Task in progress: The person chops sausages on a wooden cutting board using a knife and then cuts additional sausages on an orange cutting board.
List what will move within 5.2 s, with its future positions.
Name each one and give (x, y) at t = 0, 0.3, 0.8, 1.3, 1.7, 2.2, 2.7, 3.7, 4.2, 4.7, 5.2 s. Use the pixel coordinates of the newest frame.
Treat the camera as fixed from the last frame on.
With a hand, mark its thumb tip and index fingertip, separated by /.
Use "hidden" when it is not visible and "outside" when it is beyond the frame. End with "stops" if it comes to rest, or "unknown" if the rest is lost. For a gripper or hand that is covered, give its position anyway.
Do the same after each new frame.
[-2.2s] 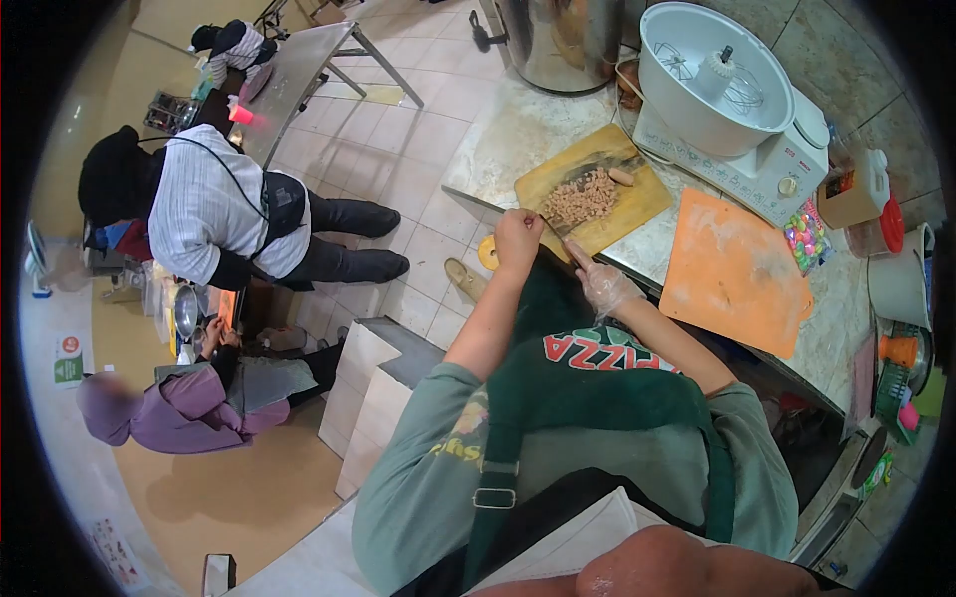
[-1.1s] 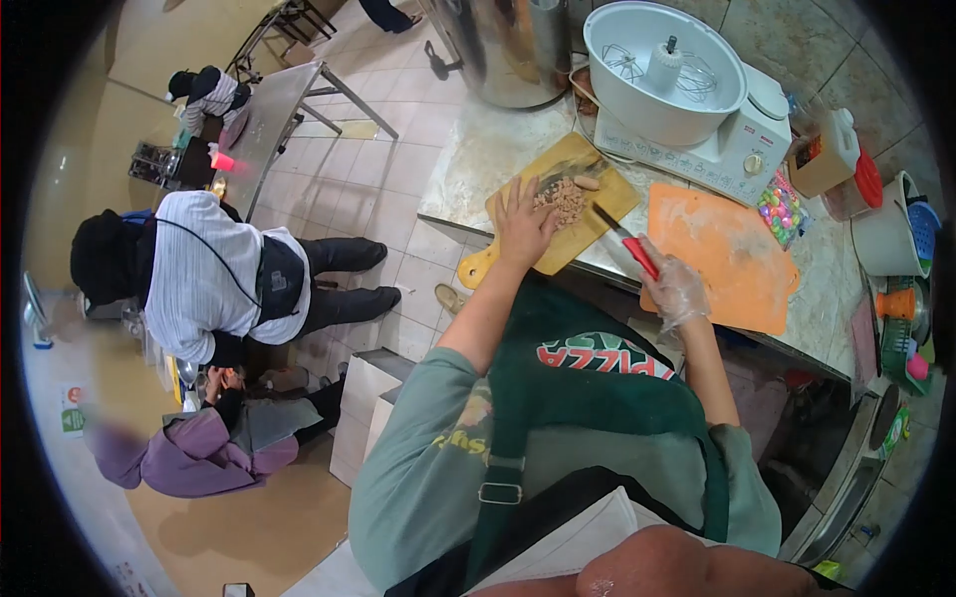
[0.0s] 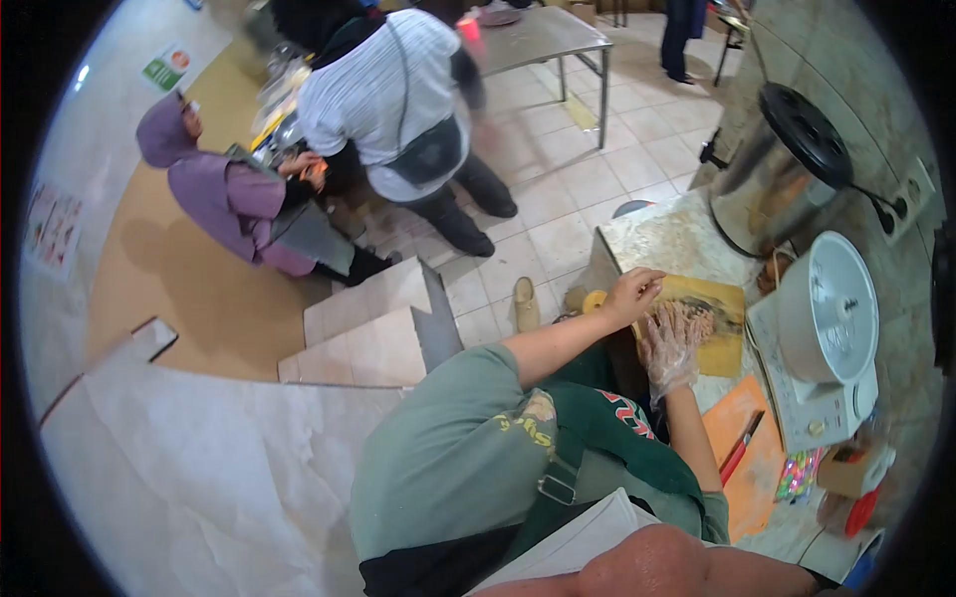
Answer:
red-handled knife: (741, 446) (741, 446) (741, 446) (741, 446) (741, 446) (741, 446) (741, 446) (751, 432) (750, 445) (745, 492) (748, 484)
wooden cutting board: (692, 325) (692, 325) (692, 325) (692, 325) (692, 325) (686, 323) (692, 324) (697, 299) stops
pile of chopped sausage: (683, 319) (678, 307) (708, 312) (710, 323) (711, 313) (713, 325) (717, 326) (713, 300) stops
left hand: (659, 288)/(664, 275) (638, 289)/(640, 277) (655, 307)/(656, 294) (647, 300)/(643, 289) (660, 305)/(656, 292) (612, 269)/(610, 270) (584, 282)/(575, 290) (548, 330)/(547, 333) (599, 370)/(601, 366) (736, 445)/(740, 429) (737, 441)/(737, 431)
right hand: (649, 343)/(654, 317) (657, 313)/(656, 294) (694, 317)/(695, 306) (648, 311)/(649, 295) (685, 321)/(687, 308) (732, 365)/(737, 350) (700, 350)/(731, 339) (733, 457)/(752, 456) (720, 473)/(743, 463) (714, 494)/(736, 483) (711, 486)/(733, 470)

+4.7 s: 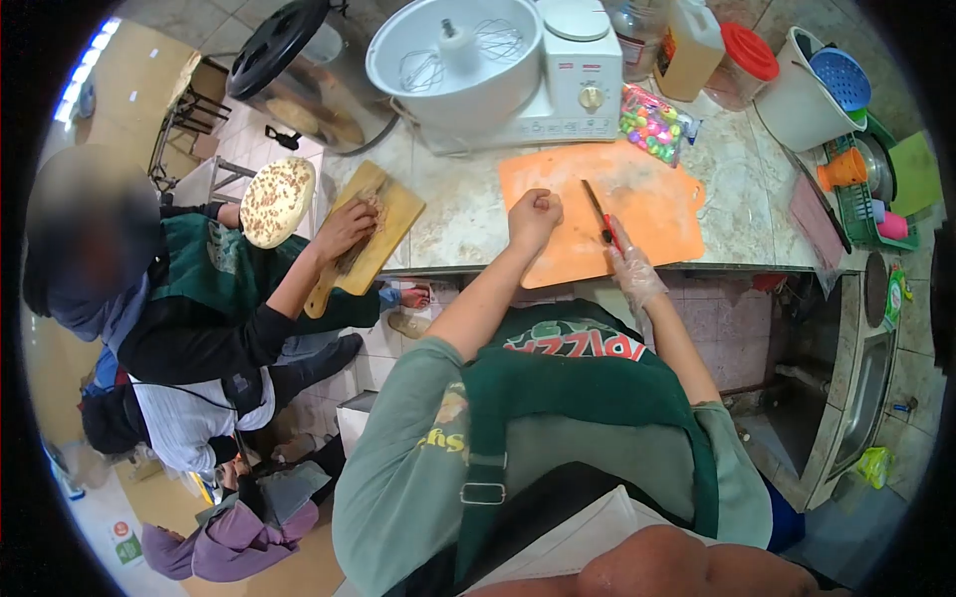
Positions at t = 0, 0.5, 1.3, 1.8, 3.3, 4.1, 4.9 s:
red-handled knife: (606, 224) (599, 218) (583, 220) (591, 227) (570, 224) (578, 237) (591, 239)
sausage piece: (542, 201) (555, 198) stops
right hand: (611, 249)/(614, 216) (600, 250)/(593, 217) (595, 249)/(588, 218) (605, 265)/(602, 230) (589, 260)/(583, 229) (598, 278)/(589, 242) (600, 277)/(596, 244)

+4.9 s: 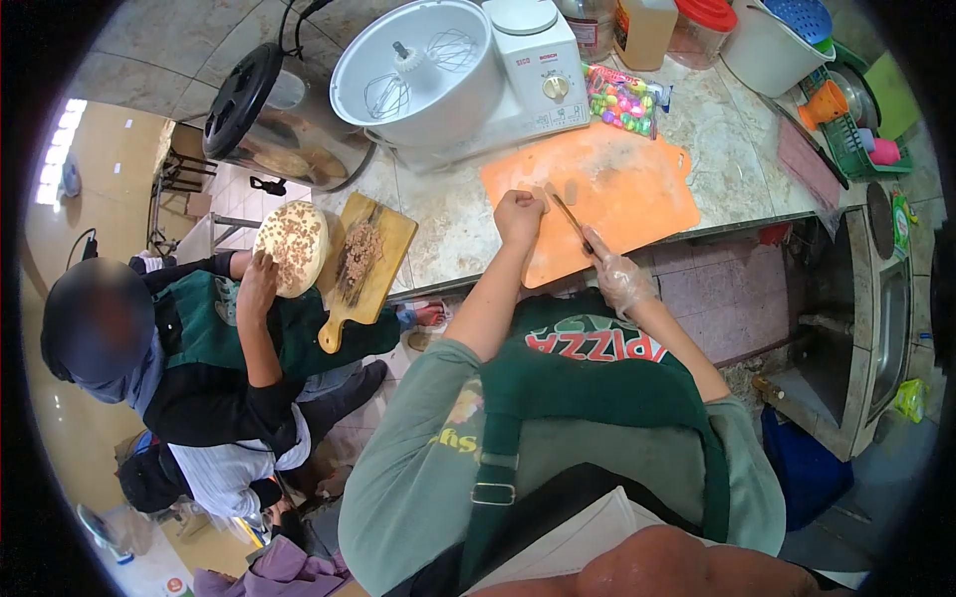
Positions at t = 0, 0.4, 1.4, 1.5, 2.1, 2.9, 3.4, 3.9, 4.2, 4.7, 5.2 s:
red-handled knife: (578, 228) (562, 218) (552, 215) (552, 215) (554, 219) (579, 246) (584, 255) (565, 244) (563, 225) (549, 225) (538, 219)
left hand: (540, 204)/(528, 199) (538, 204)/(531, 202) (539, 202)/(535, 207) (540, 203)/(535, 207) (538, 203)/(535, 206) (551, 197)/(543, 183) (574, 191)/(568, 186) (570, 190)/(563, 177) (526, 203)/(511, 198) (520, 206)/(515, 209) (520, 204)/(518, 210)
right hand: (598, 264)/(589, 232) (577, 248)/(566, 215) (574, 255)/(557, 215) (576, 257)/(558, 217) (576, 263)/(560, 221) (614, 287)/(592, 249) (616, 289)/(592, 253) (584, 270)/(567, 241) (580, 254)/(570, 223) (566, 254)/(554, 220) (563, 256)/(544, 215)

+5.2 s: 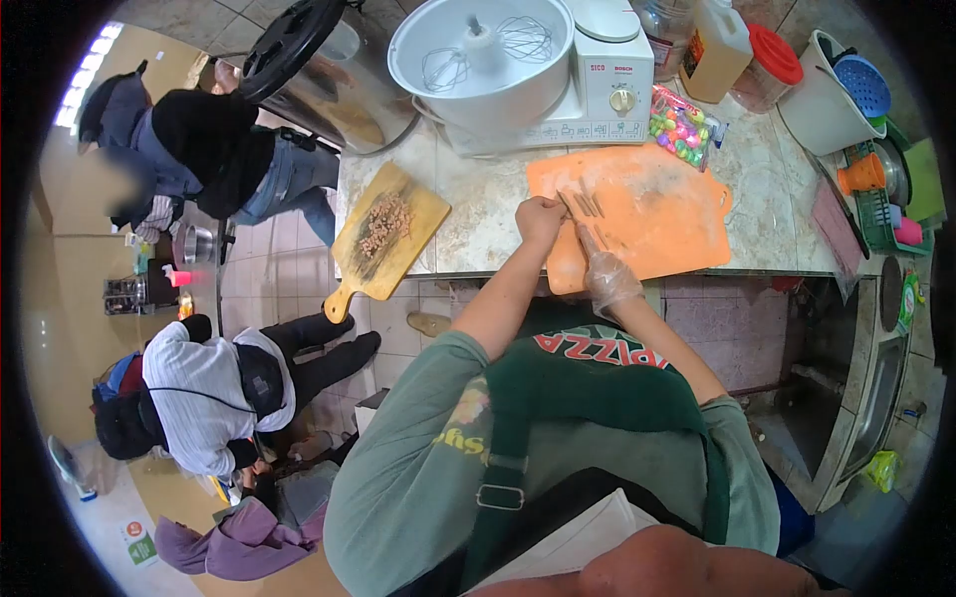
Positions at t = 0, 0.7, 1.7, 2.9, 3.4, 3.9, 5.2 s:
red-handled knife: (578, 227) (576, 231) (579, 232) (656, 234) (656, 207) stops
left hand: (562, 208)/(559, 213) (561, 209)/(558, 211) (560, 210)/(554, 211) (586, 207)/(586, 176) (567, 210)/(570, 177) (561, 213)/(560, 179) (555, 225)/(555, 176)
right hand: (596, 269)/(585, 224) (598, 273)/(585, 230) (599, 277)/(588, 238) (667, 271)/(666, 240) (615, 244)/(616, 226) (576, 220)/(567, 213) (604, 200)/(602, 199)

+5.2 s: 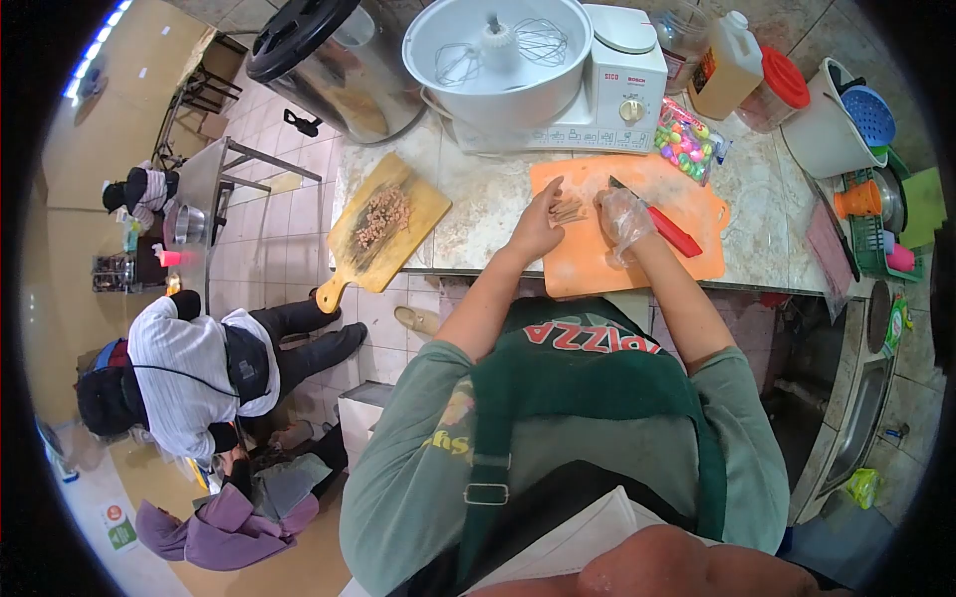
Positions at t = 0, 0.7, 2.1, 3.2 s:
red-handled knife: (657, 219) (644, 208) (611, 238) (604, 257)
left hand: (556, 228)/(560, 179) (572, 226)/(571, 197) (574, 219)/(575, 200) (579, 220)/(578, 210)
right hand: (605, 207)/(603, 206) (659, 237)/(660, 211) (620, 265)/(620, 245) (621, 300)/(612, 256)

